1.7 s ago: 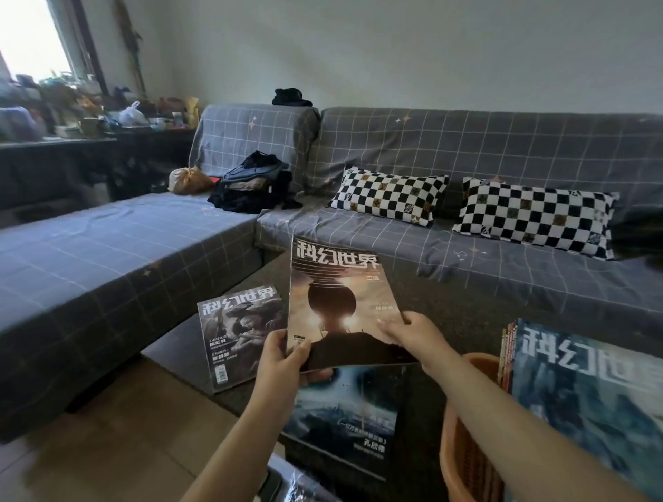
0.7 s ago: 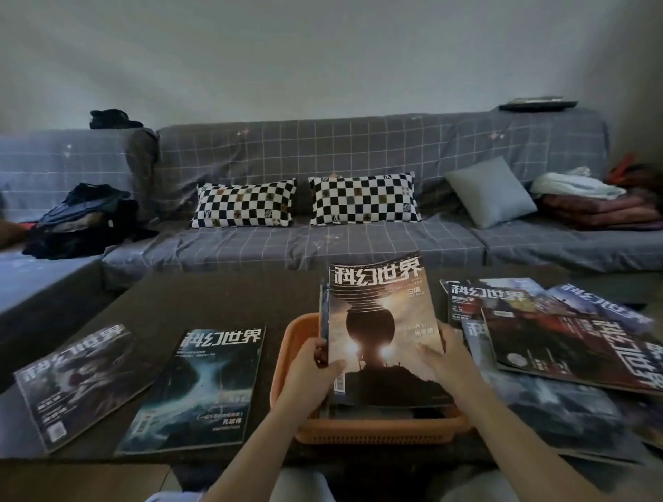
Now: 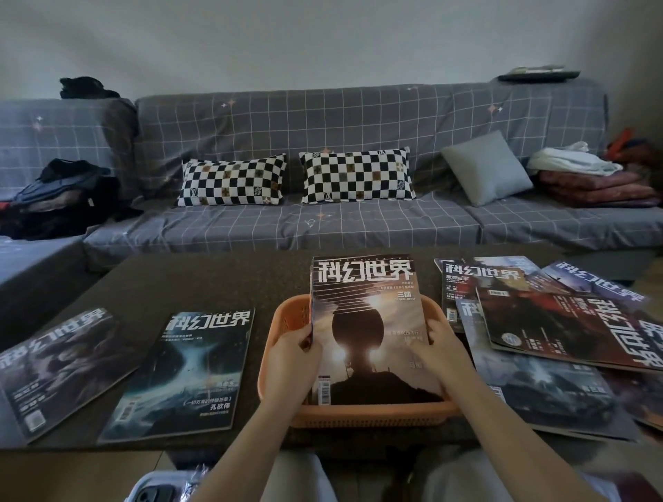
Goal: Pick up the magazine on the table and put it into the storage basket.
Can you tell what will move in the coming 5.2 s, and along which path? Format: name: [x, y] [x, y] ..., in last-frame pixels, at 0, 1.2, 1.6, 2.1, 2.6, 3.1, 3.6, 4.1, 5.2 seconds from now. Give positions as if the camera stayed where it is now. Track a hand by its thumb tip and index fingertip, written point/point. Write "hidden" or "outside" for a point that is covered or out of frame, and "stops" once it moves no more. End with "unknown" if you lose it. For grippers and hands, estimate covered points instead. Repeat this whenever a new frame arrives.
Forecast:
magazine with dark teal light-beam cover: [189, 371] [189, 371] [189, 371] [189, 371] [186, 372] [141, 341] [264, 296] [368, 318] [368, 325]
left hand: [323, 329]/[331, 338] [332, 328]/[324, 314] [265, 329]/[261, 311] [158, 382]/[155, 373] [151, 387]/[137, 388] [68, 390]/[73, 378] [194, 339]/[191, 329] [324, 337]/[318, 337] [320, 342]/[323, 343]
right hand: [404, 334]/[407, 324] [397, 328]/[417, 311] [323, 322]/[330, 296] [186, 387]/[206, 354] [209, 393]/[230, 371] [183, 372]/[206, 355] [300, 330]/[320, 308] [402, 345]/[411, 323] [397, 349]/[403, 332]

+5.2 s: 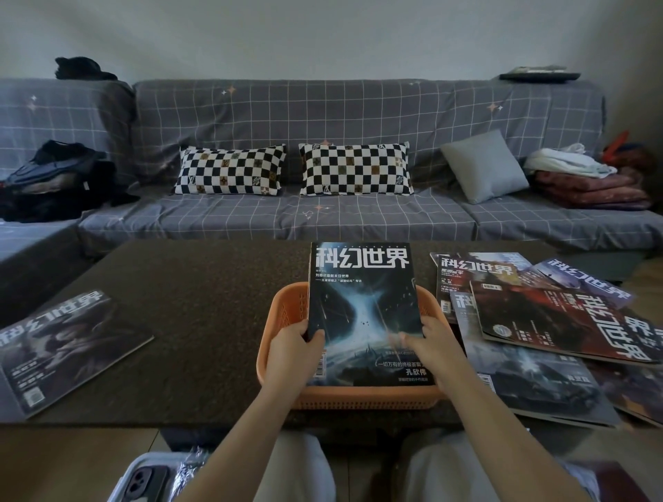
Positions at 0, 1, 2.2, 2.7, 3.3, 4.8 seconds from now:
magazine with dark teal light-beam cover: [365, 314] [383, 306] [383, 306] [383, 306] [383, 306] hidden
magazine with gray sculpted figures cover: [64, 347] [64, 347] [109, 351] [148, 310] [328, 280] [366, 314]
left hand: [318, 327]/[321, 329] [194, 315]/[186, 295] [71, 370]/[58, 373] [72, 348]/[62, 333] [278, 304]/[275, 288] [332, 319]/[319, 294]
right hand: [393, 335]/[399, 320] [240, 304]/[243, 284] [152, 342]/[176, 333] [180, 325]/[194, 317] [365, 300]/[372, 290] [408, 324]/[421, 301]

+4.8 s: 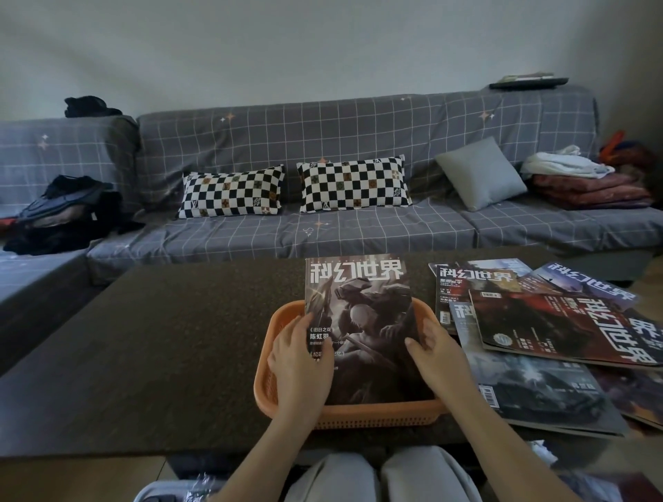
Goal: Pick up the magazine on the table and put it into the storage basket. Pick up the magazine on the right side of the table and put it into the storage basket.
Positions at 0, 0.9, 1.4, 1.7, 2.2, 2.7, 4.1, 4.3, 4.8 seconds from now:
magazine with gray sculpted figures cover: [365, 329] [326, 313] [326, 313] [326, 313] [326, 313] [326, 313] hidden hidden hidden
magazine with dark red warrior cover: [561, 326] [561, 326] [552, 339] [547, 331] [496, 286] [373, 297] [361, 328] stops
left hand: [326, 337]/[313, 312] [523, 307]/[511, 296] [535, 311]/[507, 289] [523, 290]/[506, 285] [446, 257]/[434, 263] [326, 293]/[321, 291] [309, 327]/[305, 317] [311, 325]/[296, 309] [435, 316]/[423, 289]
right hand: [404, 338]/[416, 313] [561, 346]/[582, 345] [567, 352]/[593, 351] [582, 356]/[606, 340] [561, 306]/[601, 276] [431, 289]/[429, 282] [401, 324]/[409, 313] [401, 323]/[409, 311] [482, 324]/[488, 313]

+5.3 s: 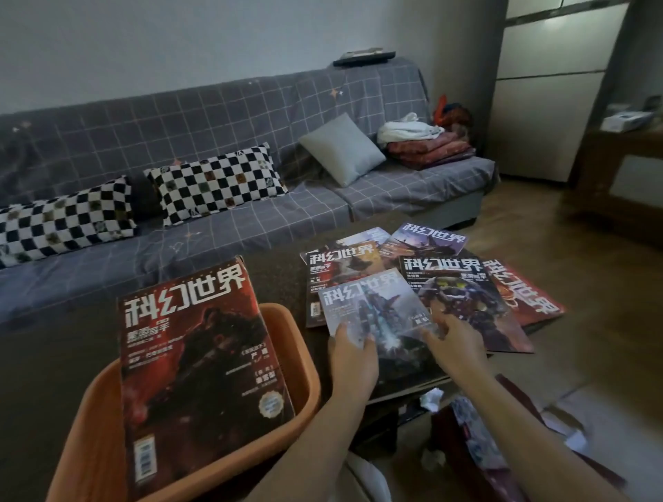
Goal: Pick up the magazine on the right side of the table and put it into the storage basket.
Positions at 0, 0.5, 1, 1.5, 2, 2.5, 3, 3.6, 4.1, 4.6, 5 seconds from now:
magazine with pale gray spaceship cover: [383, 329] [392, 339] [384, 319] [233, 329] [182, 359] [189, 366] [190, 366] [195, 364] [183, 354] [175, 343] [180, 343]
left hand: [370, 332]/[350, 314] [367, 347]/[344, 335] [347, 319]/[321, 298] [189, 343]/[170, 325] [148, 378]/[136, 365] [148, 392]/[117, 371] [146, 392]/[127, 370] [153, 376]/[159, 383] [132, 372]/[135, 351] [134, 381]/[117, 335] [143, 364]/[122, 327]
right hand: [421, 327]/[433, 316] [432, 341]/[445, 347] [436, 323]/[435, 319] [308, 323]/[310, 319] [248, 347]/[251, 316] [251, 360]/[259, 328] [254, 354]/[254, 339] [225, 339]/[233, 335] [222, 324]/[225, 323] [213, 339]/[221, 299] [209, 336]/[219, 307]

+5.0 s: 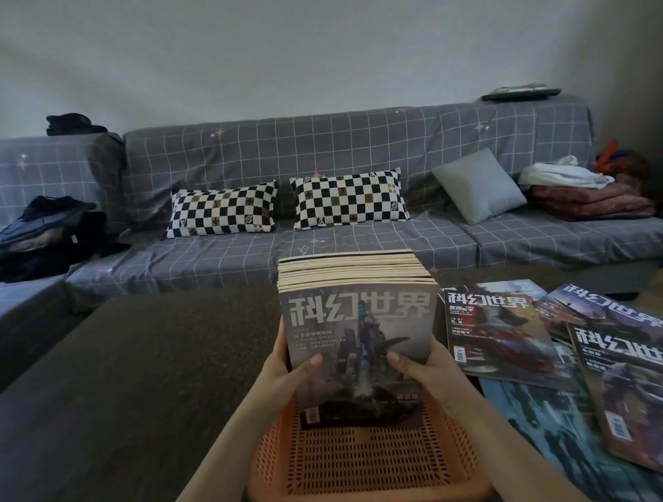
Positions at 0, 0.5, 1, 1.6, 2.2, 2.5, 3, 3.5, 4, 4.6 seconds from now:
magazine with pale gray spaceship cover: [359, 354] [357, 349] [356, 348] [356, 352] [353, 339] stops
magazine with orange cover and red machine: [502, 335] [502, 335] [502, 335] [502, 335] [502, 335] [502, 335] [506, 332] [508, 335] [554, 295] [446, 296]
stack of magazines with blue top cover: [352, 264] [351, 254] [348, 252] stops
left hand: [325, 362]/[299, 320] [325, 349]/[295, 315] [325, 349]/[300, 319] [336, 392]/[314, 381] [465, 398]/[450, 379] [536, 373]/[526, 362] [494, 333]/[459, 319] [483, 333]/[466, 326] [525, 310]/[516, 295] [364, 319]/[366, 309]
right hand: [388, 357]/[389, 328] [380, 364]/[388, 332] [378, 364]/[391, 334] [410, 389]/[428, 346] [531, 424]/[527, 400] [593, 407]/[588, 389] [553, 356]/[555, 352] [550, 357]/[554, 364] [578, 361]/[565, 364] [507, 360]/[513, 322]

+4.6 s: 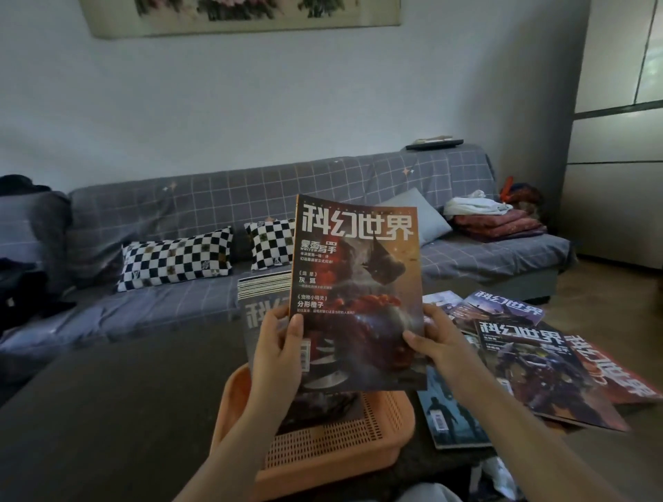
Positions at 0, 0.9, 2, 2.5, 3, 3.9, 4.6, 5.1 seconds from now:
magazine with orange cover and red machine: [357, 295] [316, 361] [306, 356] [305, 357] [300, 353] stops
magazine with purple armored robot cover: [544, 373] [544, 373] [544, 373] [544, 373] [544, 373] [544, 373] [537, 379] [515, 360]
left hand: [298, 315]/[299, 308] [274, 387]/[267, 379] [253, 383]/[252, 372] [260, 378]/[251, 381] [333, 384]/[334, 389] [501, 369]/[495, 368] [514, 393]/[503, 386] [470, 387]/[468, 366]
right hand: [402, 335]/[404, 308] [353, 360]/[359, 342] [347, 359]/[354, 338] [348, 360]/[360, 336] [363, 382]/[372, 358] [532, 389]/[535, 382] [587, 414]/[610, 417] [574, 425]/[571, 411]

